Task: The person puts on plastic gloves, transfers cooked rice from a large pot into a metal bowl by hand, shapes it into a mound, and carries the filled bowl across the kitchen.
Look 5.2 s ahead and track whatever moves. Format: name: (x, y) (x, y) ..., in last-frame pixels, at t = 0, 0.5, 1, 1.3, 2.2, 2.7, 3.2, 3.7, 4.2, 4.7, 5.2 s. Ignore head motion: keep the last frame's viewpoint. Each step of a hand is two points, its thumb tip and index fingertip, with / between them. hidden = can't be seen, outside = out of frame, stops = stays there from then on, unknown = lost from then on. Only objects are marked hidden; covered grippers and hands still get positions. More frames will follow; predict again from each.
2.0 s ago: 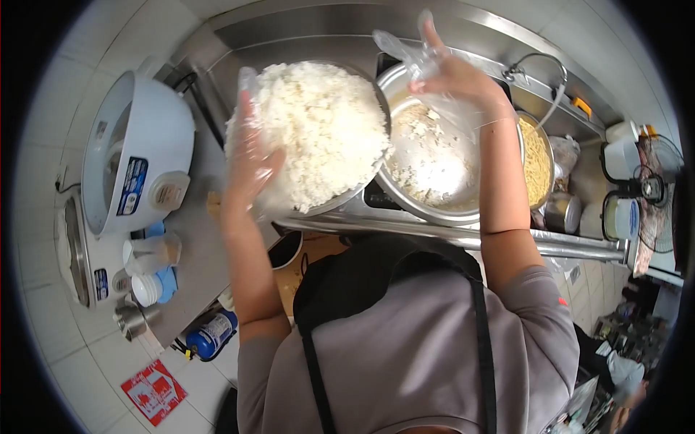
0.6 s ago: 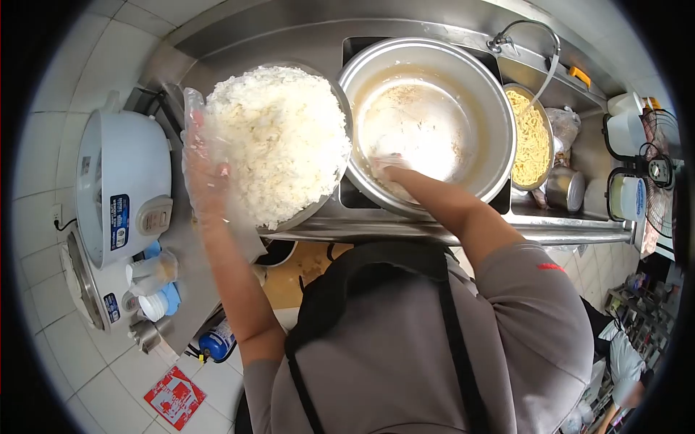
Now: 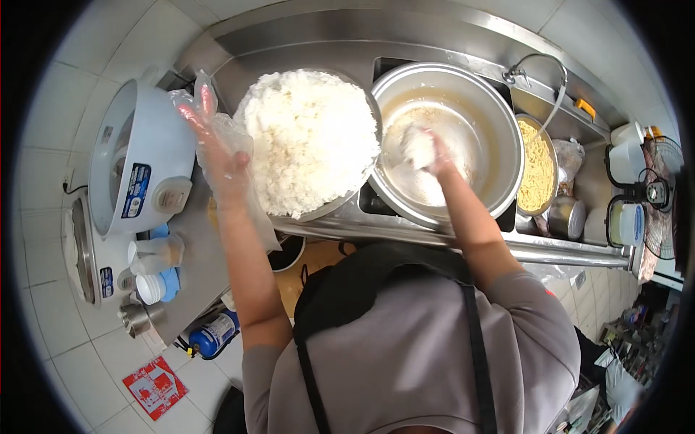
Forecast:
metal bowl heaped with white rice: (306, 143) (306, 143) (306, 143) (306, 143) (306, 143) (306, 143) (306, 143) (306, 143) (301, 144) (316, 147) (330, 143)
handful of cooked rice: (417, 148) (254, 119) hidden hidden hidden hidden hidden hidden hidden hidden hidden
left hand: (229, 129)/(179, 95) (247, 159)/(214, 139) (268, 160)/(214, 127) (255, 149)/(212, 115) (141, 135)/(151, 63) (306, 87)/(276, 24) (512, 231)/(503, 222) (297, 250)/(296, 234) (219, 153)/(236, 148) (225, 161)/(228, 138) (235, 109)/(259, 101)
right hand: (423, 127)/(410, 129) (263, 103)/(267, 95) (279, 95)/(243, 57) (252, 92)/(230, 71) (292, 204)/(302, 180) (411, 201)/(419, 184) (542, 127)/(509, 105) (436, 119)/(434, 109) (372, 102)/(375, 91) (402, 125)/(404, 114) (436, 135)/(437, 130)

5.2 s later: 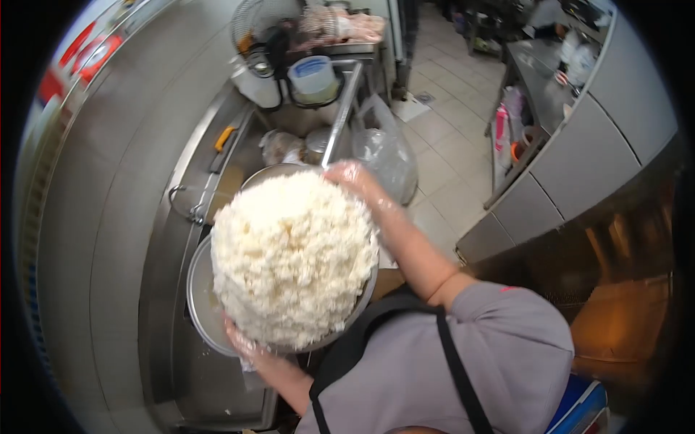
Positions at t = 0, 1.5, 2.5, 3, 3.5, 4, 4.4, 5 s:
metal bowl heaped with white rice: (294, 260) (399, 68) outside outside (514, 8) outside outside outside
left hand: (225, 314)/(231, 298) (329, 40)/(340, 45) outside outside outside outside outside outside
right hand: (323, 179)/(320, 179) (483, 70)/(481, 72) outside (520, 3)/(521, 7) (543, 14)/(544, 17) outside outside outside

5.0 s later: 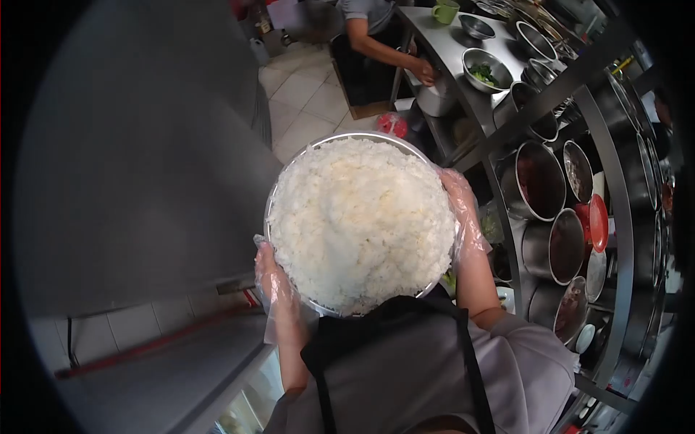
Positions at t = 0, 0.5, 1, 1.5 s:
metal bowl heaped with white rice: (361, 225) (364, 177) (372, 158) (371, 152)
left hand: (262, 240)/(268, 237) (274, 182)/(278, 186) (288, 161)/(292, 166) (297, 147)/(299, 154)
right hand: (438, 171)/(435, 175) (432, 141)/(431, 146) (436, 124)/(434, 132) (430, 128)/(430, 135)

